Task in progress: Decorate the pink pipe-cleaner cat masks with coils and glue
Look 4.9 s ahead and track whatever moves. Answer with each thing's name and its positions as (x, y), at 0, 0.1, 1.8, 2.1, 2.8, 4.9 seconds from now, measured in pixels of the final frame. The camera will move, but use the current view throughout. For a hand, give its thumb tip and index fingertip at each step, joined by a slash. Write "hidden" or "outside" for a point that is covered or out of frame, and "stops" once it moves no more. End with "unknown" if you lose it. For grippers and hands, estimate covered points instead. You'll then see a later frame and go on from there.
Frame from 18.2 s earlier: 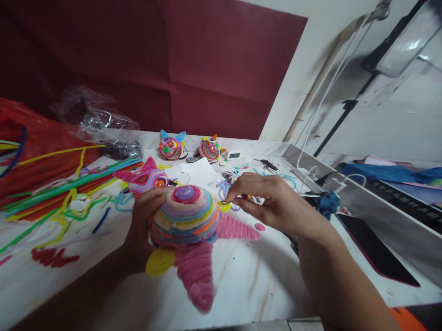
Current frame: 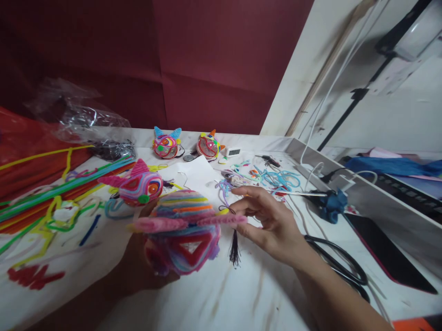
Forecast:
pink-eared striped pipe-cleaner cat mask: (183, 234) (182, 232) (180, 228) (181, 224) (183, 217) (188, 221)
right hand: (230, 224)/(229, 195) (229, 224)/(229, 193) (220, 227)/(222, 192) (219, 230)/(218, 193) (220, 226)/(215, 194) (201, 258)/(209, 179)

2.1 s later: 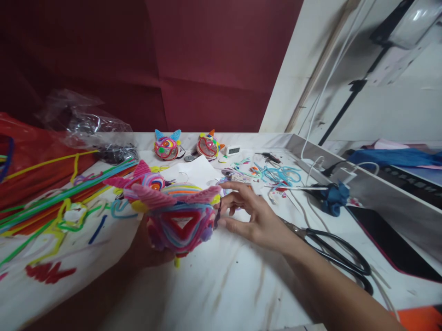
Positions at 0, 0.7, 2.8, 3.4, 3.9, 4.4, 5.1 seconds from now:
pink-eared striped pipe-cleaner cat mask: (181, 219) (184, 213) (188, 216) (197, 218) (199, 222) stops
right hand: (218, 223)/(216, 188) (220, 221)/(215, 191) (202, 250)/(208, 177) (207, 251)/(211, 180) (209, 245)/(208, 181) (206, 245)/(212, 180) (203, 243)/(215, 174)

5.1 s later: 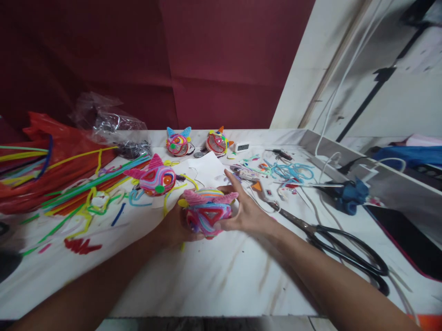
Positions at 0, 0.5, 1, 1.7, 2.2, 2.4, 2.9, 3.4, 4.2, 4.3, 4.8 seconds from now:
pink pipe-cleaner cat mask with green nose: (157, 178) (157, 178) (157, 178) (158, 182) (161, 182) (163, 179) (159, 177) (157, 177) (158, 167) (159, 158) (197, 147)
left hand: (208, 240)/(211, 203) (196, 237)/(198, 190) (160, 184)/(161, 181) (154, 187)/(156, 178) (159, 194)/(155, 176) (163, 189)/(156, 172) (153, 185)/(158, 170) (153, 189)/(160, 172) (156, 173)/(163, 166) (160, 164)/(166, 159) (199, 150)/(199, 146)

